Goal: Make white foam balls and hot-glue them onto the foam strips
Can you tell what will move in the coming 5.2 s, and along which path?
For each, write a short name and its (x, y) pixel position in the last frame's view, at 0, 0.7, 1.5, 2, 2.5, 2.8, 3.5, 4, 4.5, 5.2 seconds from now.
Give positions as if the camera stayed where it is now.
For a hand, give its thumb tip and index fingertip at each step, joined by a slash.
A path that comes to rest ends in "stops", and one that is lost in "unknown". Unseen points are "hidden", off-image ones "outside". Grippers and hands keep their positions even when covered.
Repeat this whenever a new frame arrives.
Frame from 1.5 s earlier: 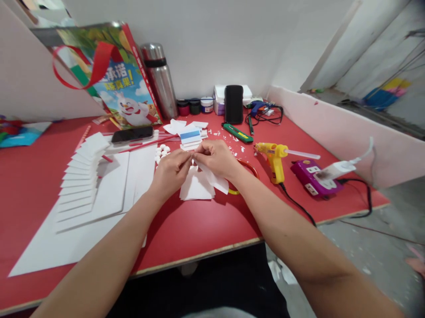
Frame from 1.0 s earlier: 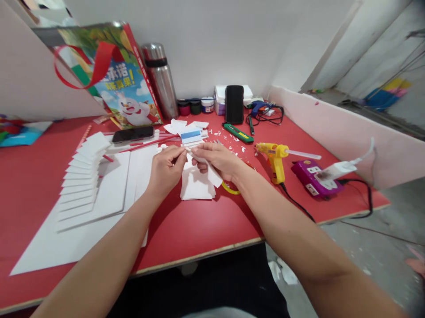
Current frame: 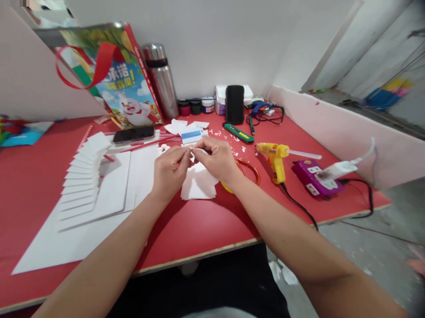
piece of white foam sheet: (198, 155) (196, 155) (196, 155) (208, 163) (195, 150) (197, 155) (192, 156) (209, 167) (197, 157) (195, 152)
left hand: (191, 152)/(196, 157) (188, 152)/(193, 157) (191, 153)/(197, 155) (188, 151)/(192, 151) (184, 149)/(185, 149) (190, 154)/(193, 154) (191, 155)/(189, 157) (193, 157)/(193, 159) (193, 157)/(194, 159) (192, 158)/(199, 152)
right hand: (193, 151)/(194, 156) (190, 150)/(195, 155) (190, 151)/(192, 155) (191, 140)/(194, 152) (194, 162)/(197, 157) (192, 155)/(199, 149) (198, 154)/(199, 156) (194, 148)/(197, 162) (195, 155)/(200, 167) (194, 153)/(202, 165)

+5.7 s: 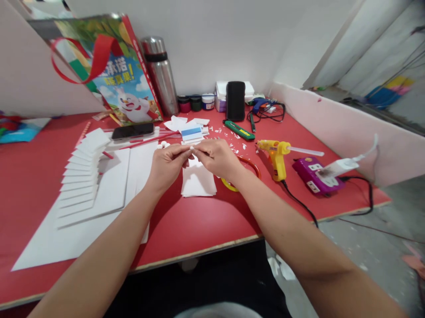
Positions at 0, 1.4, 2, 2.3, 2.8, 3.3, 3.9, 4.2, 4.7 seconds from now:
piece of white foam sheet: (194, 150) (195, 149) (207, 159) (193, 145) (194, 147) (192, 145) (206, 156) (203, 156) (193, 142)
left hand: (194, 151)/(197, 151) (194, 150)/(199, 147) (191, 147)/(195, 145) (190, 147)/(194, 143) (194, 148)/(199, 145) (191, 146)/(195, 145) (188, 146)/(194, 144) (190, 147)/(194, 146) (190, 148)/(196, 139)
right hand: (194, 150)/(196, 161) (193, 148)/(195, 155) (191, 145)/(197, 149) (188, 144)/(194, 150) (189, 145)/(195, 149) (192, 147)/(196, 152) (188, 140)/(198, 149) (186, 144)/(196, 151) (188, 139)/(195, 149)

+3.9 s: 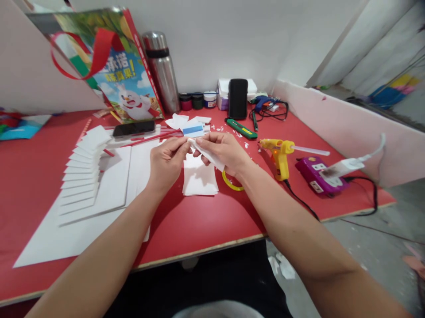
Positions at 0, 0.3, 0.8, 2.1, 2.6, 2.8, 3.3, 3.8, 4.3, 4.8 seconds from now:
piece of white foam sheet: (208, 155) (205, 154) (195, 141) (197, 145) (197, 143) (195, 146) (199, 148) (193, 142) (196, 139) (194, 143)
right hand: (190, 139)/(200, 148) (188, 143)/(198, 149) (190, 137)/(197, 147) (188, 143)/(199, 151) (194, 144)/(199, 152) (191, 146)/(198, 153) (191, 135)/(195, 150) (192, 143)/(200, 157) (192, 141)/(200, 156) (190, 143)/(199, 160)

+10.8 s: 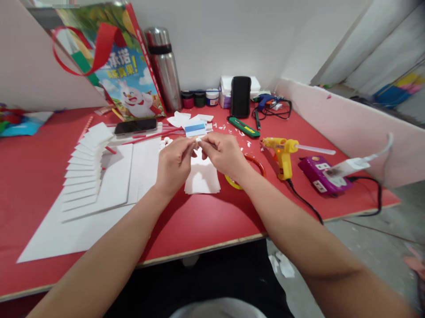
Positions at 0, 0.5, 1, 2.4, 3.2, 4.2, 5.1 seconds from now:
right hand: (199, 143)/(202, 155) (197, 144)/(202, 154) (201, 144)/(202, 154) (197, 144)/(201, 155) (201, 140)/(198, 143) (199, 143)/(197, 151) (202, 142)/(199, 152)

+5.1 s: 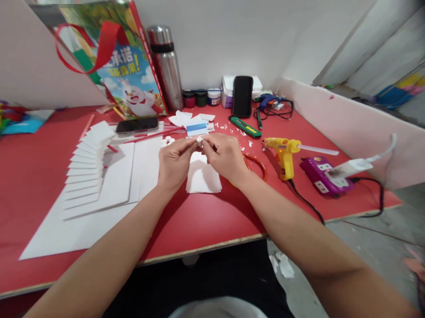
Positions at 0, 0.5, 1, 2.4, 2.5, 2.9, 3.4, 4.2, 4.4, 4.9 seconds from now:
piece of white foam sheet: (199, 140) (198, 141) (201, 142) (198, 142) (198, 142) (198, 142) (198, 146) (198, 148) (198, 145) (198, 143)
left hand: (199, 144)/(203, 139) (201, 144)/(201, 138) (197, 141)/(199, 138) (201, 145)/(200, 140) (201, 144)/(201, 138) (200, 145)/(202, 140) (204, 147)/(205, 142) (203, 149)/(204, 146) (203, 146)/(203, 144) (200, 146)/(196, 147)
right hand: (204, 141)/(201, 152) (202, 142)/(202, 154) (205, 131)/(198, 142) (202, 143)/(202, 155) (201, 143)/(204, 156) (202, 146)/(202, 153) (204, 148)/(202, 156) (206, 149)/(206, 158) (206, 147)/(205, 157) (213, 138)/(208, 143)

